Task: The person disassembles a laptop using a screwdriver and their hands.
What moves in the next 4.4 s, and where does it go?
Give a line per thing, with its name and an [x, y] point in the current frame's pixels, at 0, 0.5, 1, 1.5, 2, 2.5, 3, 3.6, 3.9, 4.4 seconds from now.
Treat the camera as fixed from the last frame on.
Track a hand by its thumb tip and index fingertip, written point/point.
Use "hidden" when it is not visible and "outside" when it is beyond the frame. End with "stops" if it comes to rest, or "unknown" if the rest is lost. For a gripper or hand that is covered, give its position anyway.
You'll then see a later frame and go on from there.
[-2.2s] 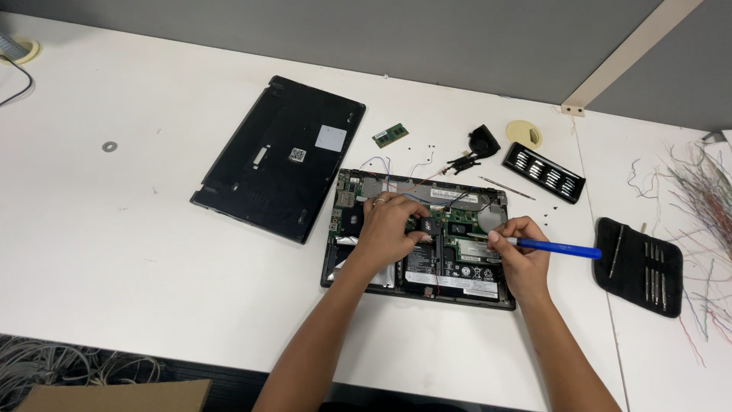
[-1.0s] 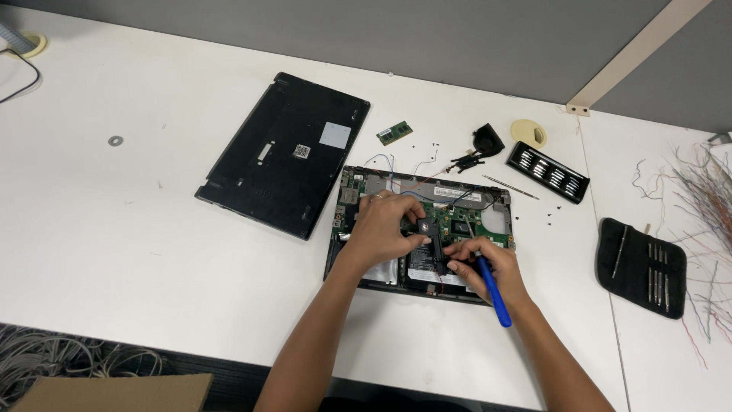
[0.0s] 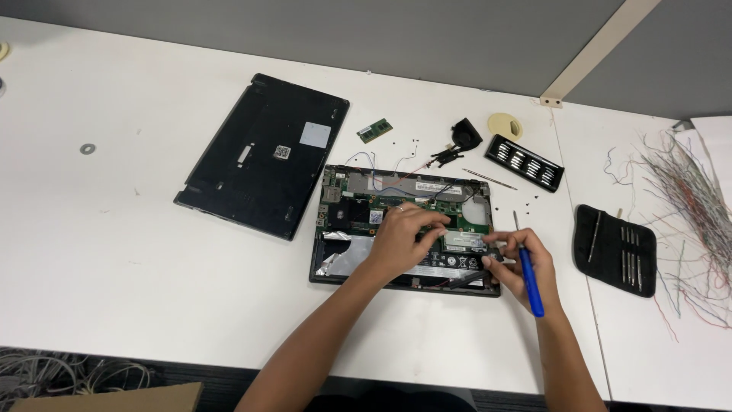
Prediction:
blue-handled screwdriver: [527, 270] [527, 309] [527, 313] [527, 315] [529, 315] [528, 320] [532, 318] stops
black L-shaped speaker module: [477, 274] [486, 291] [489, 289] [489, 290] [489, 291] [486, 297] [493, 293] stops
left hand: [443, 231]/[446, 222] [454, 252]/[453, 241] [456, 263]/[455, 252] [458, 311]/[466, 273] [457, 310]/[466, 275] [439, 315]/[467, 276] [450, 308]/[468, 274] [467, 313]/[471, 276] [464, 311]/[470, 279] [465, 309]/[470, 282]
right hand: [486, 258]/[506, 251] [488, 297]/[509, 290] [484, 296]/[514, 293] [486, 296]/[515, 295] [488, 297]/[516, 297] [482, 309]/[511, 298] [490, 303]/[518, 297] [493, 302]/[514, 295] [492, 301]/[513, 294] [493, 304]/[503, 287]

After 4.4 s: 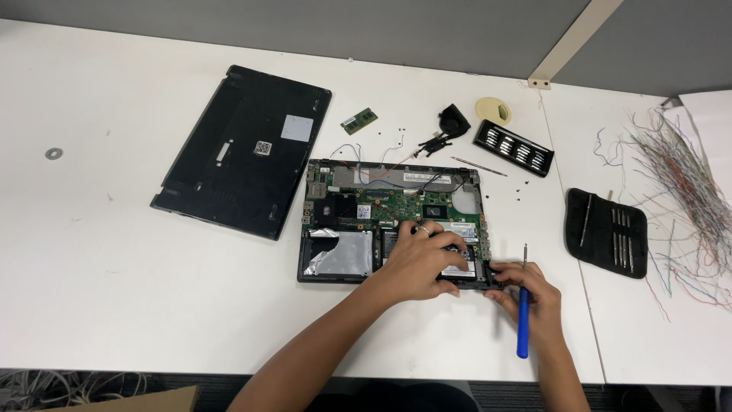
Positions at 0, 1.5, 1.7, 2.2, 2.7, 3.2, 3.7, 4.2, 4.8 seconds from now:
left hand: [456, 301]/[460, 274] [452, 302]/[463, 268] [443, 275]/[456, 254] [422, 243]/[446, 240] [421, 244]/[443, 242] [443, 288]/[452, 255] [450, 301]/[458, 258] [452, 297]/[457, 259] [452, 291]/[458, 259]

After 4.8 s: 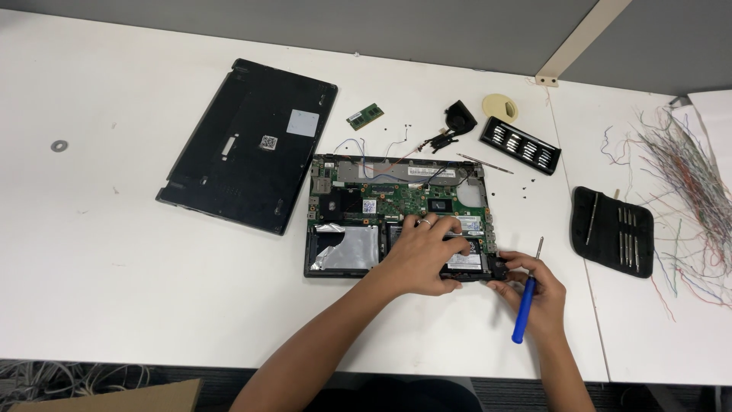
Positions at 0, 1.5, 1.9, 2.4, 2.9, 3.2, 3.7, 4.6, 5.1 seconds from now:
blue-handled screwdriver: [527, 295] [518, 292] [521, 290] [503, 285] stops
left hand: [454, 289]/[461, 257] [454, 289]/[464, 234] [455, 288]/[462, 240] [462, 288]/[459, 213] [468, 283]/[459, 220] [470, 284]/[459, 220] [465, 282]/[458, 222] [455, 262]/[459, 225] [464, 268]/[461, 225]
right hand: [491, 282]/[504, 264] [480, 284]/[497, 264] [482, 285]/[502, 260] [475, 282]/[493, 249] [476, 280]/[493, 249] [481, 279]/[496, 250] stops

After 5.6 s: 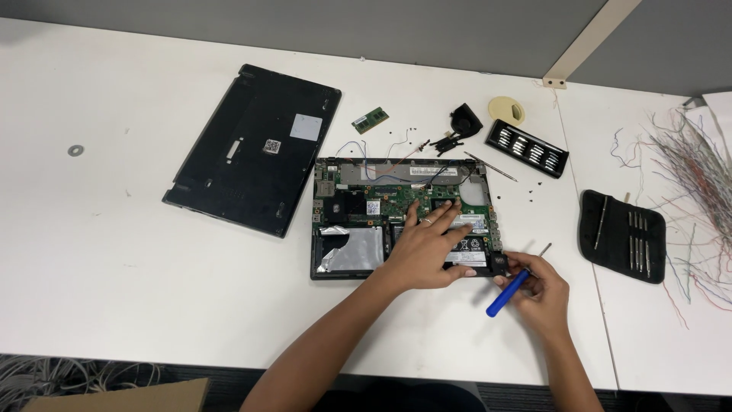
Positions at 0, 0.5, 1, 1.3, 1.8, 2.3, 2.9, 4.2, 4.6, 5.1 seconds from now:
blue-handled screwdriver: [515, 283] [513, 279] [515, 275] [526, 277] [505, 261] [502, 265] [509, 274] [510, 283] stops
black L-shaped speaker module: [492, 268] [491, 265] [492, 263] [491, 254] [488, 251] [488, 245] [488, 254] stops
left hand: [472, 275]/[466, 227] [448, 274]/[459, 218] [449, 273]/[454, 201] [449, 265]/[450, 206] [448, 265]/[454, 219] [457, 260]/[455, 235] [453, 262]/[452, 243] [449, 266]/[451, 260] [457, 268]/[453, 263] [450, 263]/[456, 257]
right hand: [495, 279]/[505, 254] [489, 283]/[506, 244] [476, 279]/[511, 265] [490, 263]/[518, 268] [501, 268]/[507, 256] [489, 261]/[504, 258] [486, 264]/[509, 266] [498, 268]/[509, 275] stops

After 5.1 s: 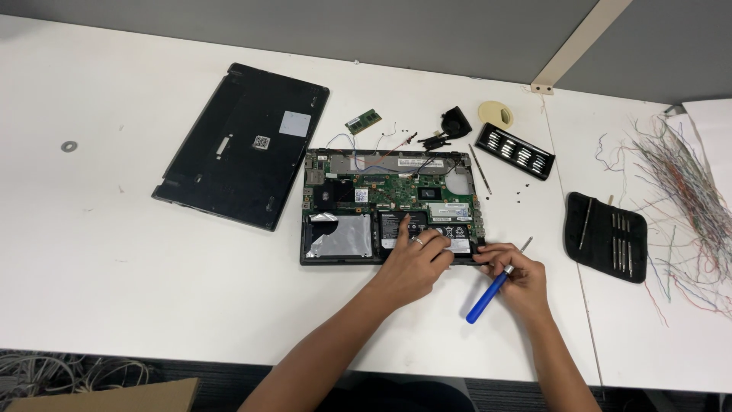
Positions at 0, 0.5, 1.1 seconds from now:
left hand: [439, 263]/[445, 257] [451, 264]/[448, 236] [443, 261]/[443, 238]

